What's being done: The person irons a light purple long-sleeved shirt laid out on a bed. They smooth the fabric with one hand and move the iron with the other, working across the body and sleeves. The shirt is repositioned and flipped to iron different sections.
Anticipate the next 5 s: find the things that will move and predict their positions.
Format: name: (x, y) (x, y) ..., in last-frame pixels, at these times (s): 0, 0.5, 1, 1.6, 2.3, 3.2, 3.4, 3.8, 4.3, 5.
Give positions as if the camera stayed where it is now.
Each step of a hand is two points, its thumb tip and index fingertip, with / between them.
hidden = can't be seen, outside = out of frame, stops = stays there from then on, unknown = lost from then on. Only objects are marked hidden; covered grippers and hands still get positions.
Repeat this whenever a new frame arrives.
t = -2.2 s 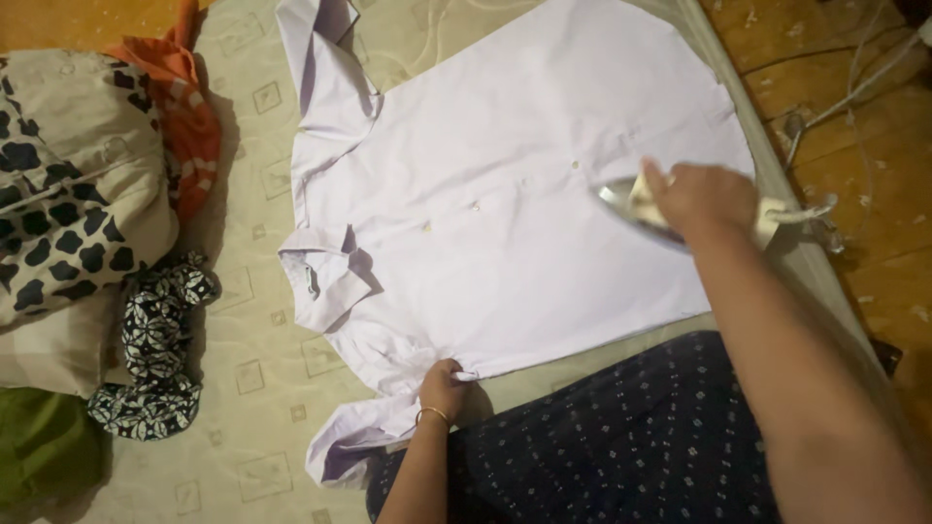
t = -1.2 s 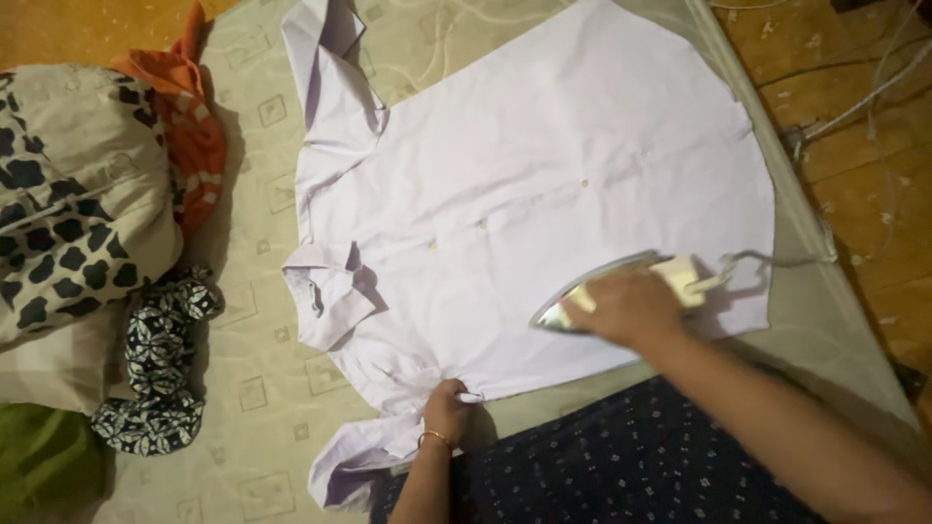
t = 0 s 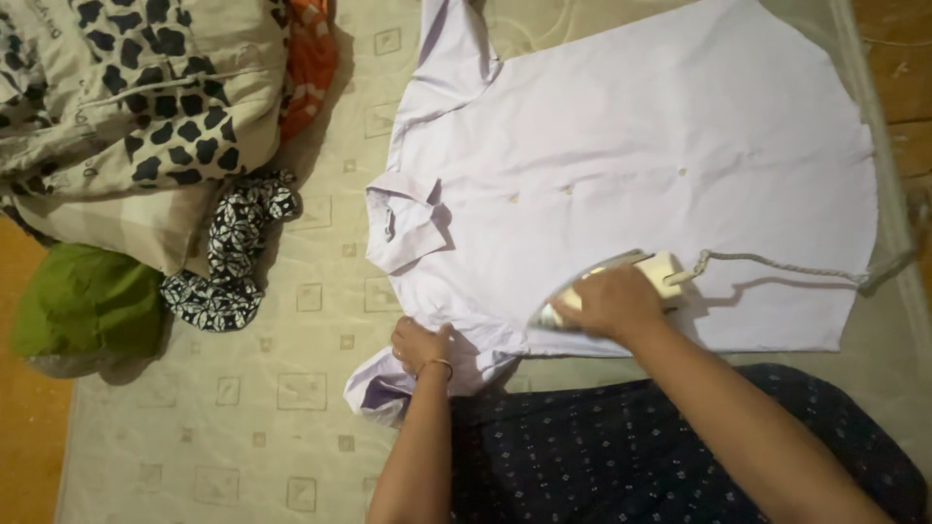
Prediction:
cream corded clothes iron: (609, 294) (569, 300) (535, 278) (461, 279) (447, 273) (436, 281) (431, 274) (432, 274) (511, 251) (485, 243)
left hand: (448, 329)/(409, 322) (412, 316)/(410, 329) (465, 354)/(402, 309) (461, 360)/(387, 312) stops
right hand: (555, 300)/(587, 301) (514, 309)/(553, 304) (480, 280)/(520, 274) (417, 307)/(442, 282) (412, 306)/(434, 279) (392, 298)/(416, 275) (388, 290)/(414, 271) (388, 292)/(415, 272) (467, 258)/(504, 242) (443, 223)/(484, 218)

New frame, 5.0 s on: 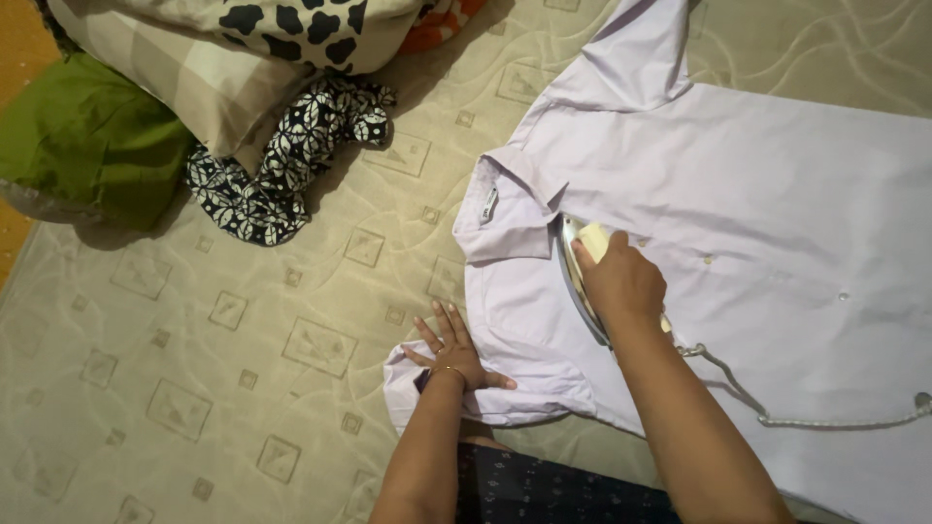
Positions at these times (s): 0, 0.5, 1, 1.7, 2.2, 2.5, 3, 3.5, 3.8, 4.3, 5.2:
cream corded clothes iron: (609, 284) (576, 317) (742, 365) (769, 347) (703, 322) (669, 357) (634, 349) (667, 370) (905, 416) (911, 414) (849, 379)
left hand: (516, 390)/(449, 305) (516, 388)/(449, 305) (513, 388)/(446, 306) (513, 387)/(448, 302) (514, 386)/(447, 302) (518, 368)/(448, 306) (504, 334)/(448, 303) (500, 331)/(443, 298) (498, 329)/(442, 296) (492, 325)/(437, 293) (625, 381)/(585, 317)
right hand: (574, 245)/(614, 256) (520, 308)/(550, 299) (702, 339)/(738, 337) (745, 304)/(783, 326) (671, 290)/(707, 302) (630, 334)/(663, 335) (589, 331)/(616, 317) (619, 358)/(646, 332) (905, 375)/outside (907, 369)/outside (811, 351)/(835, 337)

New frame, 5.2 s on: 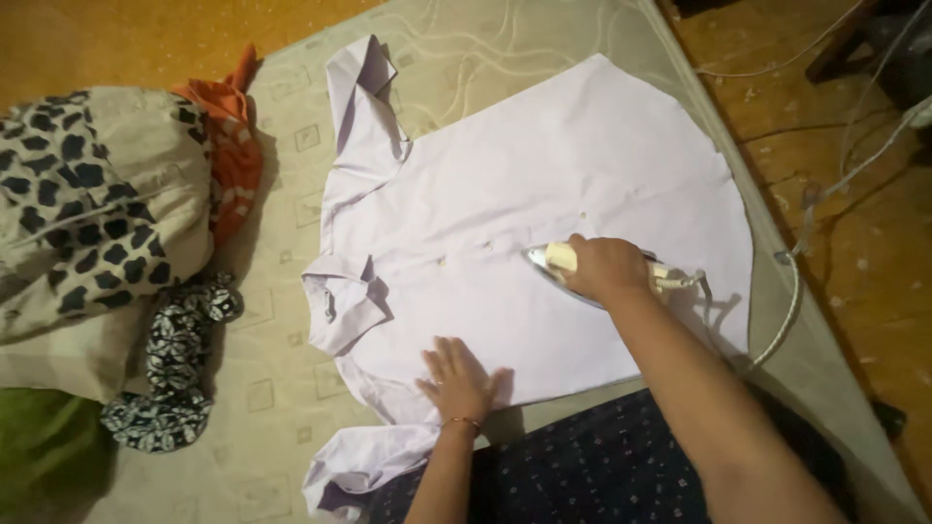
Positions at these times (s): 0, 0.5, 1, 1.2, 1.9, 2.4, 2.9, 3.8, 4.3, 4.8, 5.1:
cream corded clothes iron: (594, 272) (622, 302) (634, 306) (608, 332) (573, 353) (694, 276) (678, 267) (635, 234) (625, 233) (712, 236) (713, 254)
left hand: (499, 371)/(445, 343) (510, 394)/(456, 356) (511, 409)/(449, 356) (511, 413)/(442, 357) (508, 416)/(425, 369) (475, 377)/(417, 356) (489, 356)/(453, 320) stops
right hand: (558, 270)/(572, 251) (593, 326)/(594, 304) (603, 336)/(596, 315) (578, 355)/(568, 337) (541, 372)/(535, 369) (661, 259)/(687, 248) (657, 230)/(690, 234) (613, 198)/(646, 199) (602, 197)/(636, 196) (703, 188)/(742, 183) (697, 209)/(734, 206)

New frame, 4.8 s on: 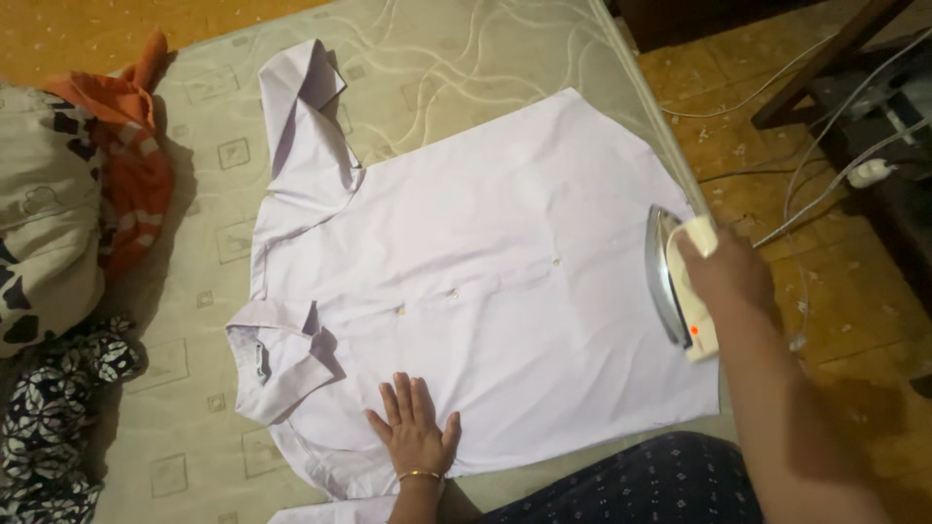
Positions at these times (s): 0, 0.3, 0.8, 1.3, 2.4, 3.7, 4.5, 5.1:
light purple long-sleeved shirt: (488, 288) (488, 288) (488, 288) (488, 288) (488, 288) (477, 288) (501, 289) (382, 295)
cream corded clothes iron: (687, 284) (692, 308) (586, 364) (477, 374) (762, 348) (836, 351) (837, 372) (837, 372)
left hand: (454, 413)/(413, 378) (455, 412)/(414, 376) (391, 419)/(338, 403) (342, 437)/(288, 438) (342, 433)/(292, 429) (382, 436)/(357, 439) (283, 302)/(372, 274) (56, 371)/(110, 331)
right hand: (679, 237)/(714, 230) (676, 261)/(709, 255) (546, 362)/(564, 335) (450, 382)/(463, 349) (739, 300)/(774, 288) (822, 350)/(872, 356) (424, 388)/(491, 297) (524, 378)/(532, 343)

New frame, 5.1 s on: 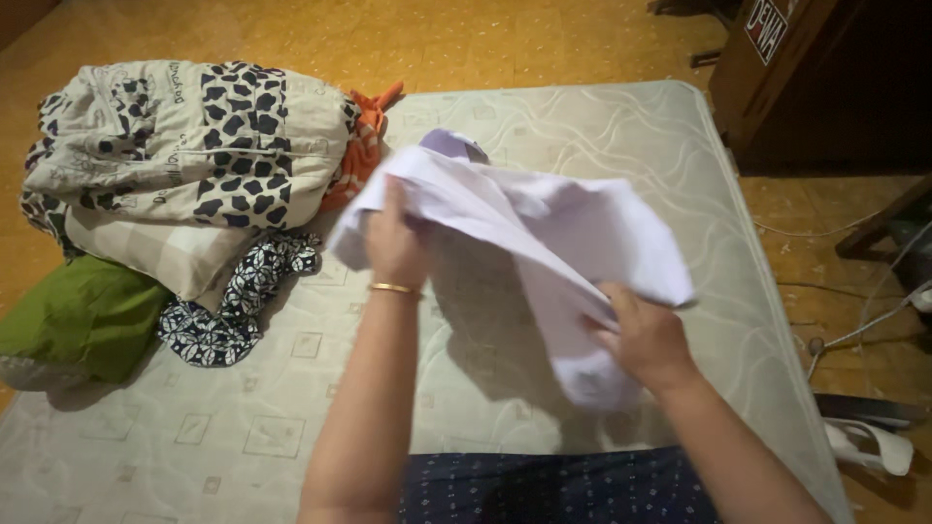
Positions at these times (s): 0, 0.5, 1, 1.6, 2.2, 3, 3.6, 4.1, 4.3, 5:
light purple long-sleeved shirt: (524, 240) (500, 231) (492, 231) (460, 276) (472, 284) (479, 284) (476, 281) (489, 285) (493, 279) (494, 263)
left hand: (394, 180)/(411, 179) (339, 93)/(370, 91) (366, 242)/(369, 235) (503, 384)/(469, 352) (520, 409)/(486, 370) (530, 430)/(507, 382) (519, 422)/(509, 380) (514, 347)/(521, 330) (545, 327)/(549, 311) (522, 276)/(523, 267)
right hand: (602, 321)/(616, 295) (738, 218)/(741, 217) (673, 325)/(678, 302) (668, 385)/(668, 368) (705, 410)/(709, 402) (737, 405)/(737, 401) (703, 410)/(724, 420) (762, 408)/(783, 392) (733, 398)/(730, 384) (734, 379)/(748, 372)

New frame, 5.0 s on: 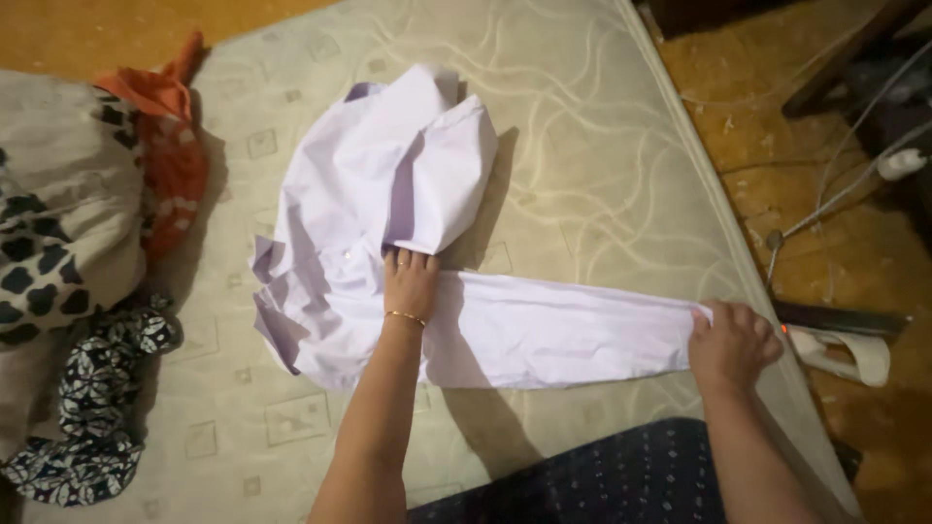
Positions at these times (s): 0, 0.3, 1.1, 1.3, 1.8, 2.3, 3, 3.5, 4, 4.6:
light purple long-sleeved shirt: (393, 259) (403, 255) (393, 285) (381, 288) (386, 283) (378, 274) (390, 273) (392, 328) (372, 392) (379, 383)
left hand: (430, 269)/(428, 255) (429, 377)/(421, 332) (354, 397)/(359, 380) (427, 364)/(433, 334) (479, 366)/(440, 315) (445, 312)/(430, 302) (353, 366)/(326, 383) outside/(352, 472) outside outside/(52, 404)
right hand: (697, 315)/(712, 303) (639, 377)/(636, 311) (684, 376)/(647, 338) (599, 324)/(587, 305) (587, 324)/(586, 298) (641, 317)/(651, 309) (575, 327)/(581, 306) (503, 322)/(509, 295) (593, 286)/(582, 267) (542, 91)/(529, 83)

